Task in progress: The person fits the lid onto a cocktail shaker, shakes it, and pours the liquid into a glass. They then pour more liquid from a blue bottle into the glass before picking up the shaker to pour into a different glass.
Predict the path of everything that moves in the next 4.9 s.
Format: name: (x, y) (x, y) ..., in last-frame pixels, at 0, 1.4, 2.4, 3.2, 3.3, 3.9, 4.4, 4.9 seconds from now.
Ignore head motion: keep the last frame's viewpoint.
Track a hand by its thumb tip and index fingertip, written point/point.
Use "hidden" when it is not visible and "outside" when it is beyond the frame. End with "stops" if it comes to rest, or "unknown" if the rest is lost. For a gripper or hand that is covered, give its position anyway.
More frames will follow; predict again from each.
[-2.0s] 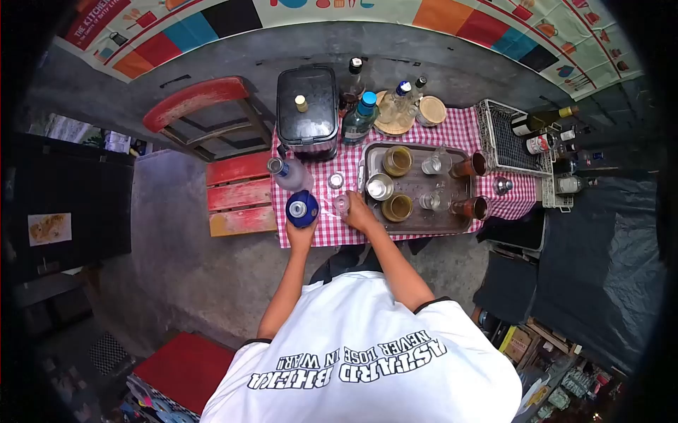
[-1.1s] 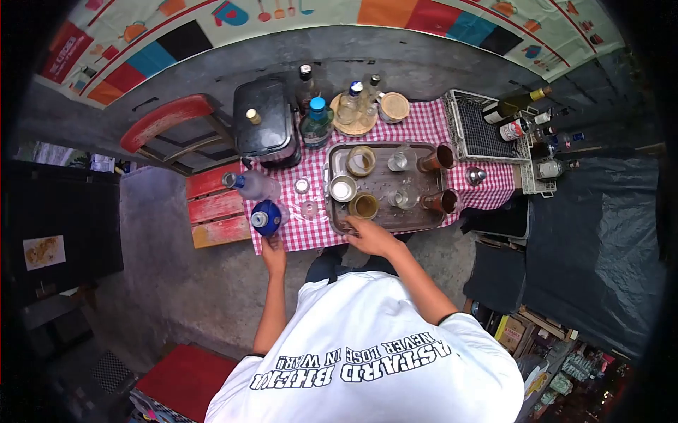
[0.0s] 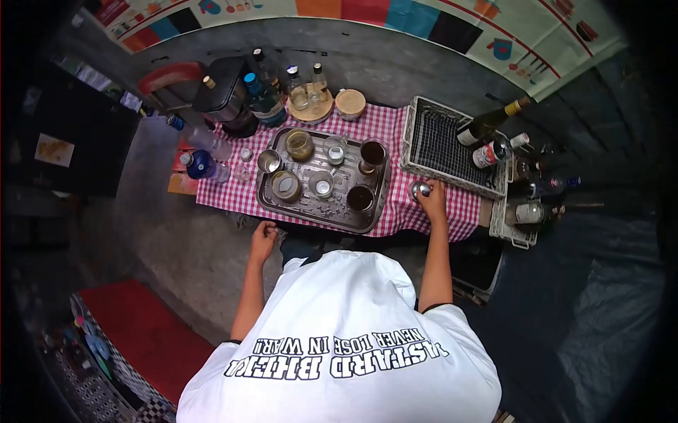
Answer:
steel cocktail shaker body: (269, 162) (271, 161) (282, 146) (390, 182) (394, 185) (379, 174) (287, 142) (244, 125)
steel cocktail shaker lid: (422, 190) (282, 160) (299, 117) (429, 163) (432, 167) (411, 149) (307, 111) (249, 94)
left hand: (276, 230)/(274, 225) (270, 174)/(271, 149) (303, 178)/(301, 112) (406, 205)/(396, 131) (410, 209)/(401, 135) (398, 200)/(381, 118) (308, 172)/(287, 74) (266, 160)/(247, 82)
right hand: (418, 191)/(428, 184) (286, 164)/(296, 155) (302, 134)/(322, 97) (401, 201)/(444, 128) (410, 203)/(448, 131) (387, 189)/(426, 116) (289, 158)/(332, 75) (235, 133)/(270, 67)

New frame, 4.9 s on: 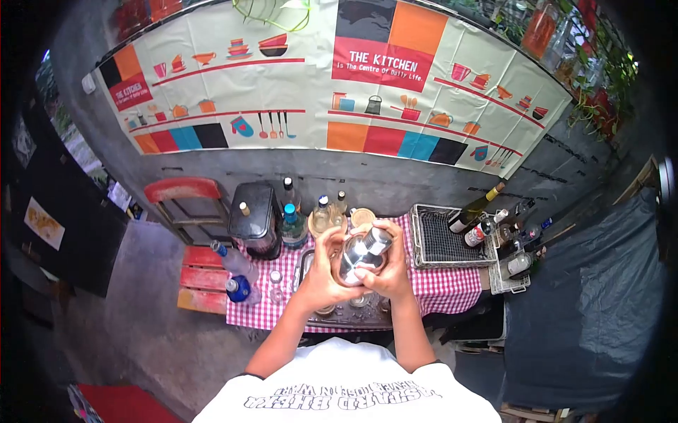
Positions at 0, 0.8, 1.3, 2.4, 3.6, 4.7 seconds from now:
steel cocktail shaker body: (351, 266) (373, 295) (432, 300) (433, 289) (366, 294) (430, 301)
steel cocktail shaker lid: (370, 246) (406, 273) (456, 275) (446, 266) (387, 283) (450, 291)
left hand: (366, 290)/(338, 228) (387, 316)/(378, 264) (438, 323)/(432, 274) (444, 308)/(427, 272) (363, 317)/(359, 281) (435, 318)/(426, 291)
right hand: (355, 275)/(374, 223) (393, 301)/(392, 260) (456, 306)/(436, 260) (438, 294)/(451, 247) (362, 299)/(399, 270) (450, 287)/(449, 282)

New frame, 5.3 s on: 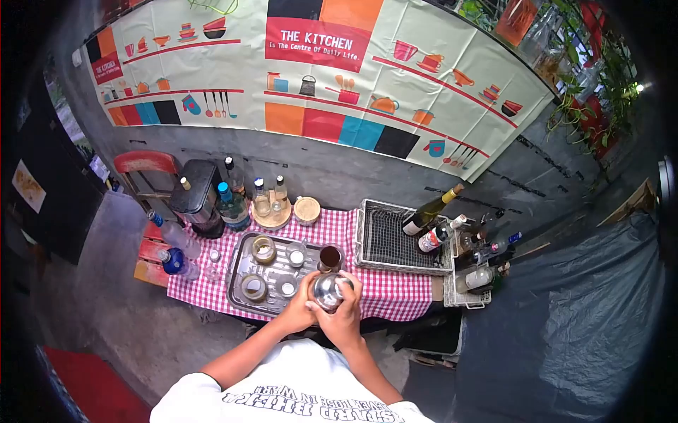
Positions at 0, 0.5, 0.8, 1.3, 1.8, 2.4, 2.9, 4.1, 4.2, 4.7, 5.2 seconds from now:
steel cocktail shaker body: (323, 293) (267, 270) (248, 276) (254, 270) (288, 286) (338, 305) (331, 301) (256, 265) (251, 266) (273, 276) (328, 299)
steel cocktail shaker lid: (333, 289) (294, 264) (269, 272) (267, 257) (322, 268) (367, 294) (342, 294) (270, 261) (273, 258) (296, 274) (343, 294)
left hand: (330, 310)/(316, 272) (265, 291)/(261, 254) (238, 292)/(243, 260) (256, 296)/(261, 255) (285, 310)/(285, 268) (338, 326)/(333, 291) (328, 326)/(331, 281) (249, 291)/(263, 249) (245, 292)/(257, 246) (254, 295)/(266, 257) (323, 320)/(334, 281)
right hand: (307, 304)/(338, 281) (293, 267)/(311, 255) (283, 276)/(280, 265) (247, 277)/(267, 238) (307, 283)/(340, 253) (364, 298)/(376, 280) (326, 314)/(350, 278) (243, 273)/(278, 247) (245, 271)/(283, 247) (312, 280)/(313, 268) (321, 306)/(361, 284)

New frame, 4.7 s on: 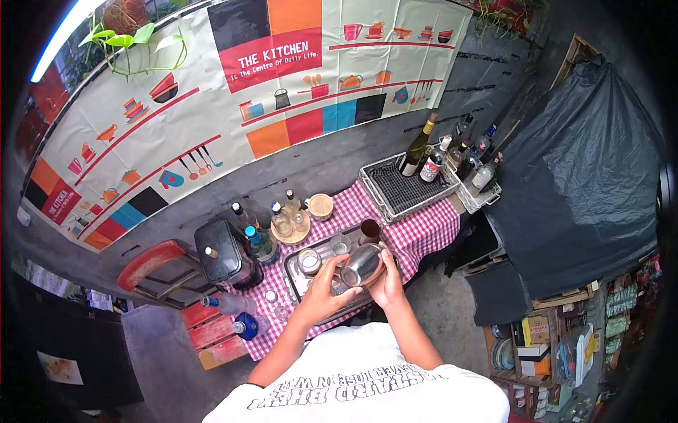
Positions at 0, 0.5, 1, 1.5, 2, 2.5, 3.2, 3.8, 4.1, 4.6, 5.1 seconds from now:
steel cocktail shaker body: (357, 269) (409, 255) (438, 254) (438, 258) (424, 261) (390, 271) (333, 292) (349, 286) (373, 274) (405, 269) (424, 266)
steel cocktail shaker lid: (374, 254) (416, 244) (453, 237) (455, 238) (430, 253) (400, 256) (344, 274) (363, 266) (376, 261) (416, 246) (437, 241)
left hand: (359, 291)/(347, 256) (413, 274)/(400, 240) (444, 274)/(432, 243) (441, 278)/(428, 248) (428, 281)/(411, 254) (399, 286)/(382, 258) (341, 312)/(321, 278) (358, 306)/(338, 280) (378, 293)/(357, 263) (415, 289)/(395, 261) (432, 284)/(418, 257)
right hand: (386, 251)/(377, 242) (410, 262)/(428, 227) (456, 238)/(451, 226) (452, 247)/(457, 229) (426, 270)/(439, 237) (405, 255)/(397, 249) (334, 296)/(345, 259) (367, 261)/(360, 254) (371, 282)/(378, 249) (419, 247)/(411, 235) (436, 250)/(437, 229)

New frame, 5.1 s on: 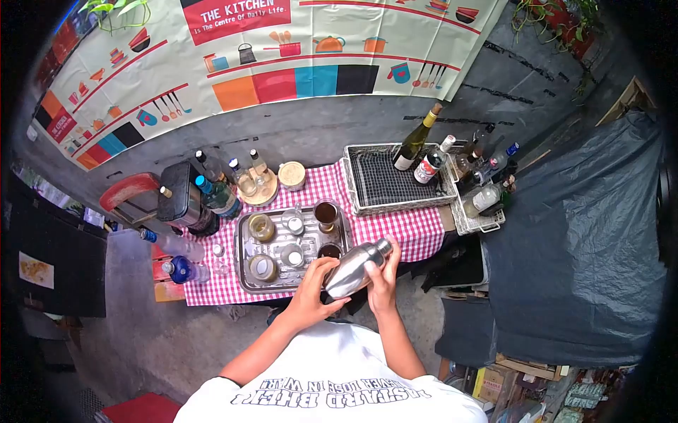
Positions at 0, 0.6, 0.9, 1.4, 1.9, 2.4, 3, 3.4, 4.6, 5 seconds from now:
steel cocktail shaker body: (346, 276) (306, 269) (289, 267) (244, 258) (247, 254) (308, 257) (296, 257) (289, 254) (255, 255) (294, 262)
steel cocktail shaker lid: (374, 253) (336, 250) (308, 258) (264, 245) (275, 231) (333, 242) (309, 245) (312, 236) (282, 239) (314, 251)
left hand: (348, 300)/(338, 262) (311, 292)/(293, 246) (288, 289)/(275, 252) (253, 284)/(238, 246) (250, 278)/(236, 240) (301, 278)/(294, 243) (309, 276)/(299, 237) (284, 280)/(270, 242) (251, 279)/(240, 242) (289, 284)/(280, 248)
right hand: (368, 263)/(386, 238) (317, 267)/(347, 235) (322, 259)/(317, 248) (237, 261)/(266, 225) (262, 243)/(292, 218) (346, 241)/(345, 230) (292, 271)/(303, 238) (330, 240)/(328, 227) (285, 242)/(301, 225) (331, 249)/(331, 238)

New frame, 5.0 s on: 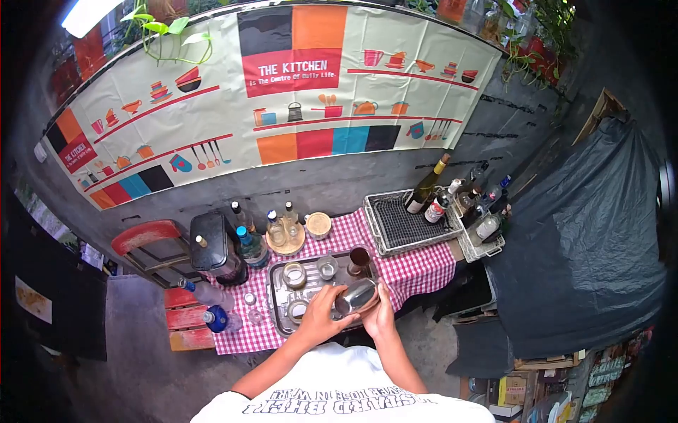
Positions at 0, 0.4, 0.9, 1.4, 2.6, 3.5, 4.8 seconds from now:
steel cocktail shaker body: (353, 299) (376, 296) (387, 294) (380, 298) (327, 319) (360, 308) (438, 287)
steel cocktail shaker lid: (370, 288) (383, 284) (406, 274) (398, 279) (345, 308) (374, 300) (452, 271)
left hand: (357, 317)/(346, 288) (384, 310)/(371, 276) (392, 314)/(374, 285) (384, 318)/(371, 291) (332, 338)/(314, 311) (370, 324)/(355, 288) (445, 304)/(429, 274)
right hand: (381, 285)/(376, 277) (374, 302)/(386, 279) (409, 275)/(408, 260) (399, 280)/(401, 267) (354, 302)/(354, 292) (380, 311)/(375, 281) (456, 278)/(447, 265)

